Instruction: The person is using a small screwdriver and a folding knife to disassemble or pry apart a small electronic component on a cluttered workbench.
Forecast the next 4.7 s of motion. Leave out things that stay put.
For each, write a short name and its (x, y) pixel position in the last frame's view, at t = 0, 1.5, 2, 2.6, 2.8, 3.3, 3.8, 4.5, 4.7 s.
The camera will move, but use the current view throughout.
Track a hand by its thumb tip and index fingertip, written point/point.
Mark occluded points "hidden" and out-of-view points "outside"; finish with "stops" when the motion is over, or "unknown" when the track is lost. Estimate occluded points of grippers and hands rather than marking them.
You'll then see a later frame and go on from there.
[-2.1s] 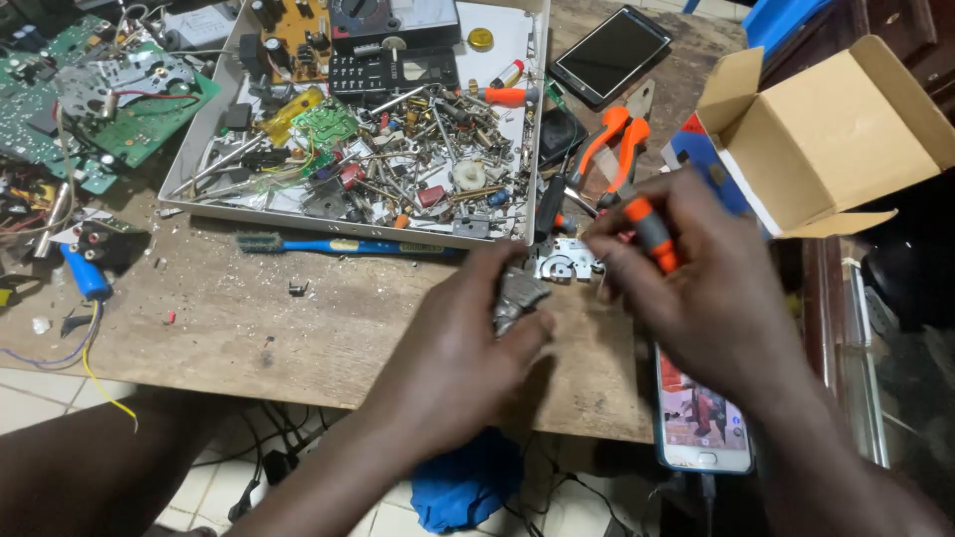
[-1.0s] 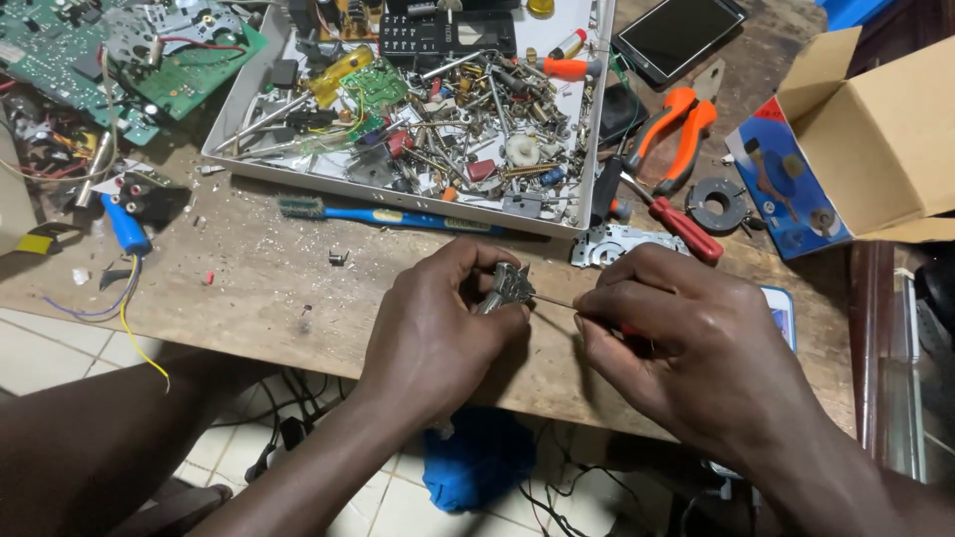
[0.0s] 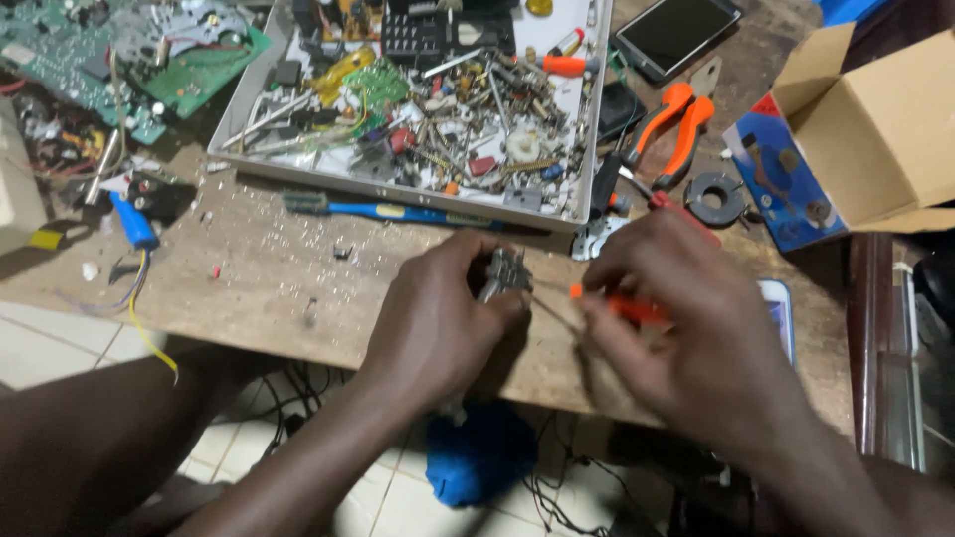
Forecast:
ornate metal folding knife: (498, 283) (501, 315) (512, 312) (514, 311) (515, 311) (513, 310) (516, 322) (474, 303) (459, 290)
small orange and grey screwdriver: (619, 306) (559, 281) (558, 284) (562, 277) (521, 295) (469, 255) (475, 252) (474, 258) (471, 259)
left hand: (520, 300)/(508, 255) (481, 345)/(490, 292) (474, 332)/(486, 298) (492, 338)/(489, 293) (475, 336)/(494, 286) (497, 340)/(494, 270) (476, 347)/(500, 280) (451, 339)/(437, 321) (433, 324)/(434, 294)
right hand: (585, 300)/(593, 295) (562, 276)/(590, 198) (599, 283)/(589, 217) (582, 270)/(588, 211) (548, 294)/(530, 271) (555, 291)/(533, 272) (559, 278)/(556, 247) (531, 285)/(529, 272) (545, 290)/(534, 267)

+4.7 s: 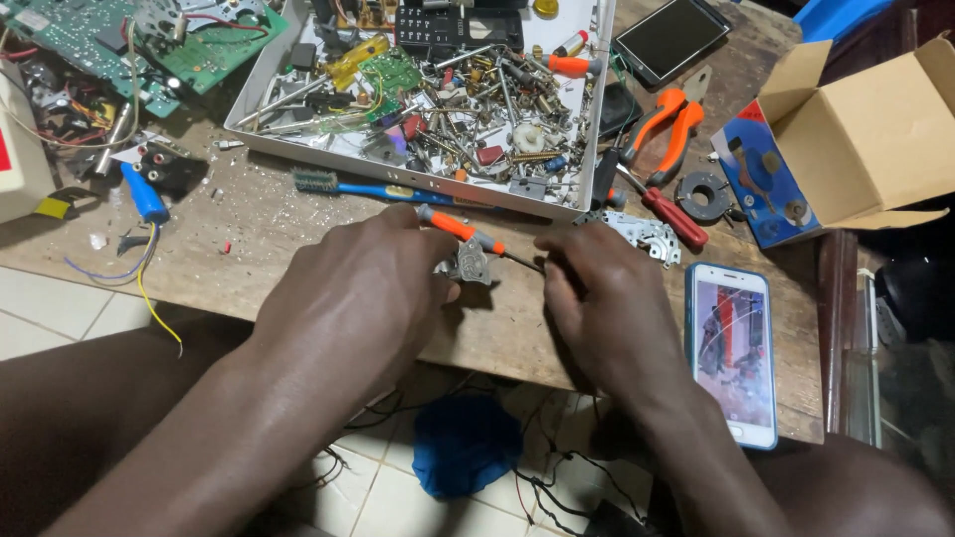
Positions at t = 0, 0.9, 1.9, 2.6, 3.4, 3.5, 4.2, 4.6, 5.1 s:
ornate metal folding knife: (467, 265) (470, 291) (485, 284) (482, 265) (463, 238) (456, 223) (454, 218) (474, 293) (471, 291)
small orange and grey screwdriver: (477, 239) (613, 228) (700, 232) (732, 217) (773, 216) (773, 208) (698, 225) (653, 262) (665, 263)
silver metal mechanism plate: (639, 234) (639, 234) (639, 234) (630, 225) (635, 228) (635, 228) (621, 229) (619, 230) (602, 243)
left hand: (442, 297)/(442, 269) (439, 314)/(426, 305) (462, 308)/(445, 288) (468, 292)/(436, 296) (423, 274)/(434, 230) (427, 265)/(443, 202) (430, 256)/(434, 217) (454, 333)/(438, 303) (430, 318)/(438, 292)
right hand: (548, 270)/(537, 248) (612, 285)/(599, 270) (643, 252)/(623, 263) (663, 228)/(646, 224) (704, 229)/(698, 211) (718, 229)/(696, 215) (683, 240)/(671, 227) (671, 276)/(649, 220) (656, 293)/(641, 243)

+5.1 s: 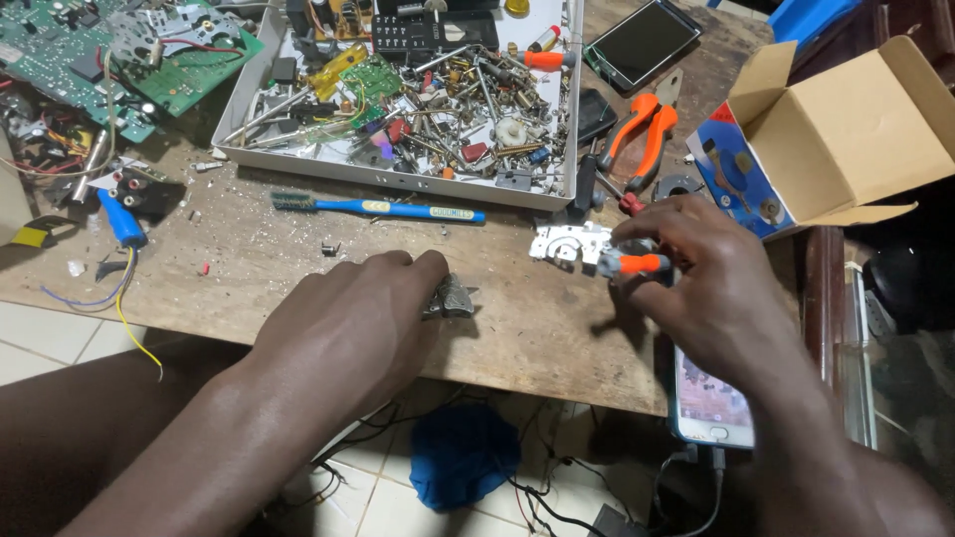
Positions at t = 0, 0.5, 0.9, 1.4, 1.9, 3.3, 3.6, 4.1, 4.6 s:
ornate metal folding knife: (449, 300) (447, 302) (446, 303) (398, 236) (188, 167) (413, 348) (431, 355) (448, 356) (453, 363)
small orange and grey screwdriver: (642, 264) (681, 280) (777, 243) (753, 240) (753, 227) (679, 233) (650, 246) (586, 275) (555, 305)
silver metal mechanism plate: (579, 246) (618, 255) (653, 201) (643, 203) (642, 207) (636, 212) stops
left hand: (408, 328)/(416, 302) (403, 331)/(411, 305) (408, 330)/(411, 306) (415, 270)/(399, 227) (195, 27)/(260, 86) (454, 286)/(455, 302) (472, 299)/(470, 316) (471, 307)/(486, 317) (467, 311)/(491, 311)
right hand: (634, 294)/(617, 244) (641, 296)/(640, 257) (679, 234)/(691, 221) (691, 225)/(687, 212) (678, 219)/(683, 214) (658, 225)/(607, 258) (617, 257)/(603, 254) (548, 293)/(547, 277) (514, 320)/(506, 298)

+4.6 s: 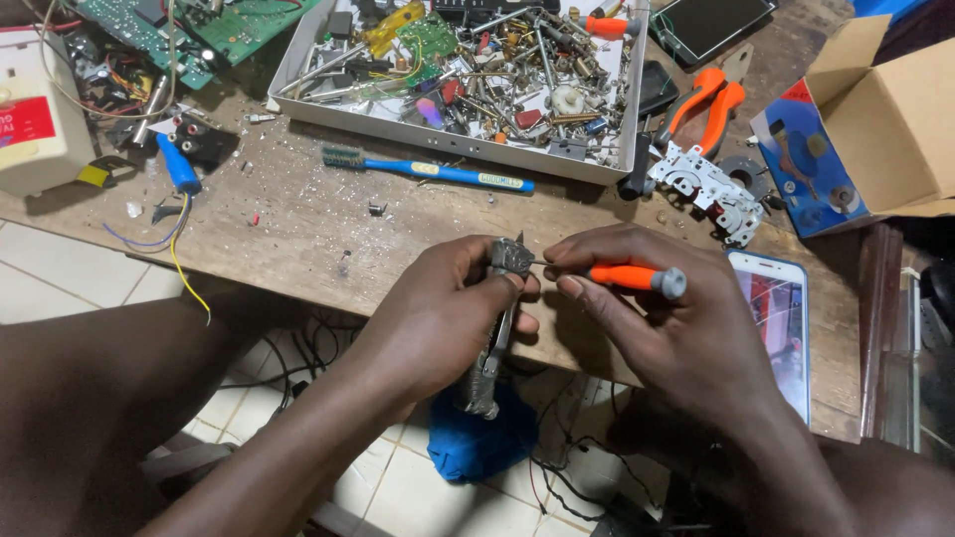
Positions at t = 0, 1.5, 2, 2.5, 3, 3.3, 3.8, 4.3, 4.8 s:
ornate metal folding knife: (495, 328) (518, 345) (518, 345) (521, 344) (522, 345) (524, 345) (522, 341) (482, 267) (480, 261)
small orange and grey screwdriver: (609, 274) (740, 214) (645, 213) (643, 214) (649, 219) (646, 217) (664, 230) (622, 265) (630, 260)
left hand: (514, 277)/(537, 279) (541, 285)/(554, 307) (542, 285)/(549, 311) (544, 286)/(554, 310) (542, 290)/(553, 310) (544, 291)/(548, 319) (543, 287)/(555, 300) (522, 283)/(499, 252) (515, 267)/(491, 256)
right hand: (564, 287)/(557, 264) (704, 216)/(738, 207) (628, 243)/(627, 204) (623, 243)/(626, 202) (634, 238)/(633, 203) (633, 238)/(631, 201) (652, 236)/(638, 208) (622, 277)/(609, 257) (629, 268)/(613, 253)

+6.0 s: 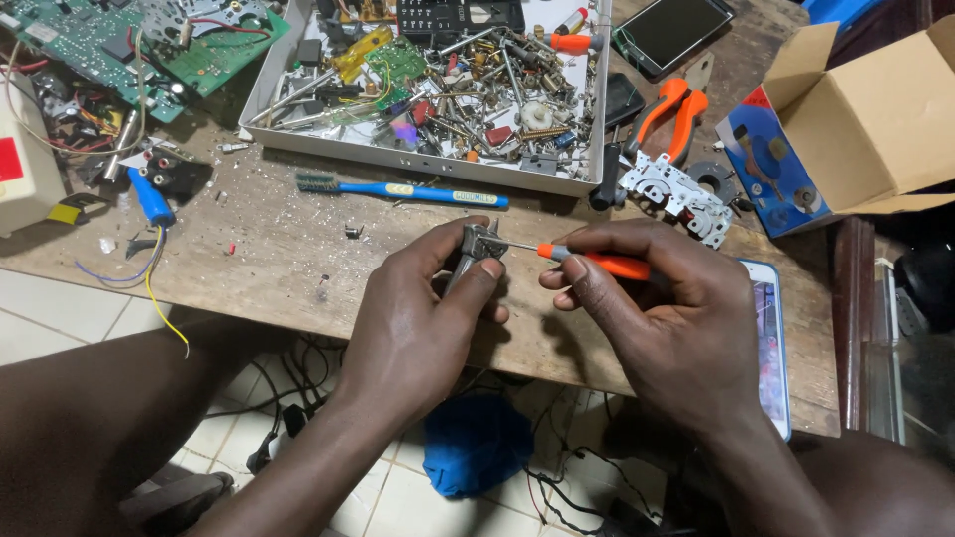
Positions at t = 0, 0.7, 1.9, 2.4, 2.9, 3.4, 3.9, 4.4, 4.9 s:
ornate metal folding knife: (464, 268) (447, 264) (452, 267) (451, 268) (452, 267) (452, 263) (454, 261) (450, 256) (437, 258)
small orange and grey screwdriver: (582, 258) (570, 269) (567, 270) (567, 272) (565, 271) (569, 274) (567, 271) (573, 271) (582, 275)
left hand: (493, 258)/(503, 270) (474, 254)/(472, 198) (476, 266)/(477, 224) (476, 268)/(474, 222) (476, 265)/(477, 222) (477, 252)/(477, 220) (470, 255)/(476, 222) (468, 251)/(475, 219) (473, 264)/(456, 257)
right hand: (568, 266)/(566, 247) (559, 267)/(541, 277) (526, 282)/(557, 248) (555, 265)/(557, 270) (555, 282)/(555, 250) (553, 266)/(560, 262) (550, 274)/(560, 256) (553, 273)/(568, 257) (562, 284)/(571, 277)

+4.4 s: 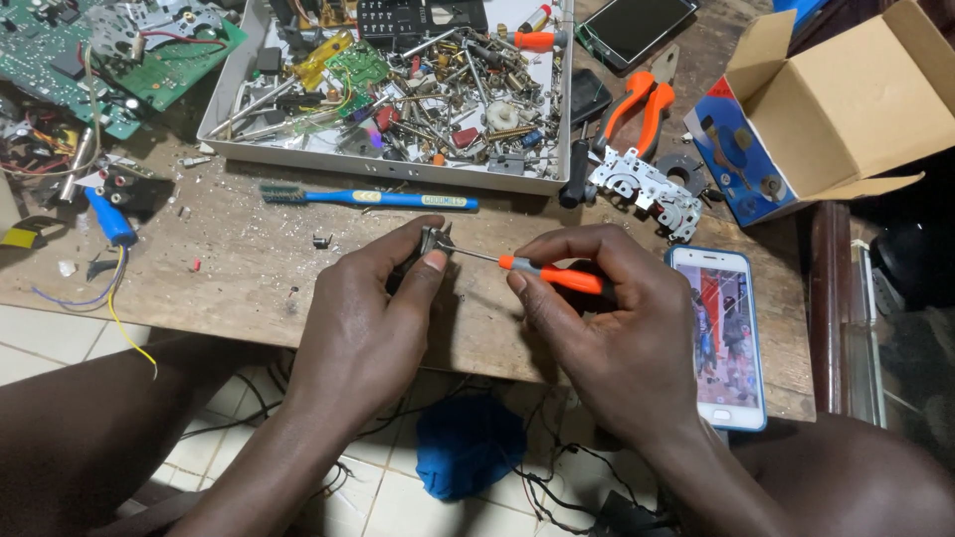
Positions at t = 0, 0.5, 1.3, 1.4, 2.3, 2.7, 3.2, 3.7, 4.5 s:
ornate metal folding knife: (418, 261) (404, 264) (386, 283) (381, 278) (338, 250) (341, 251) (346, 248) (348, 247) (357, 263)
small orange and grey screwdriver: (537, 272) (549, 274) (549, 271) (536, 284) (487, 320) (484, 336) (478, 334) (479, 325) (479, 326)
left hand: (435, 255)/(443, 222) (442, 268)/(425, 261) (423, 228)/(430, 247) (380, 184)/(414, 218) (250, 159)/(329, 145) (254, 160)/(348, 145) (269, 158)/(352, 145) (269, 160)/(351, 147) (362, 217)/(359, 163)
right hand: (518, 274)/(532, 258) (530, 284)/(539, 277) (529, 276)/(543, 267) (517, 288)/(532, 284) (466, 322)/(482, 322) (449, 341)/(461, 339) (445, 344)/(468, 305) (455, 324)/(482, 322) (468, 342)/(461, 334)

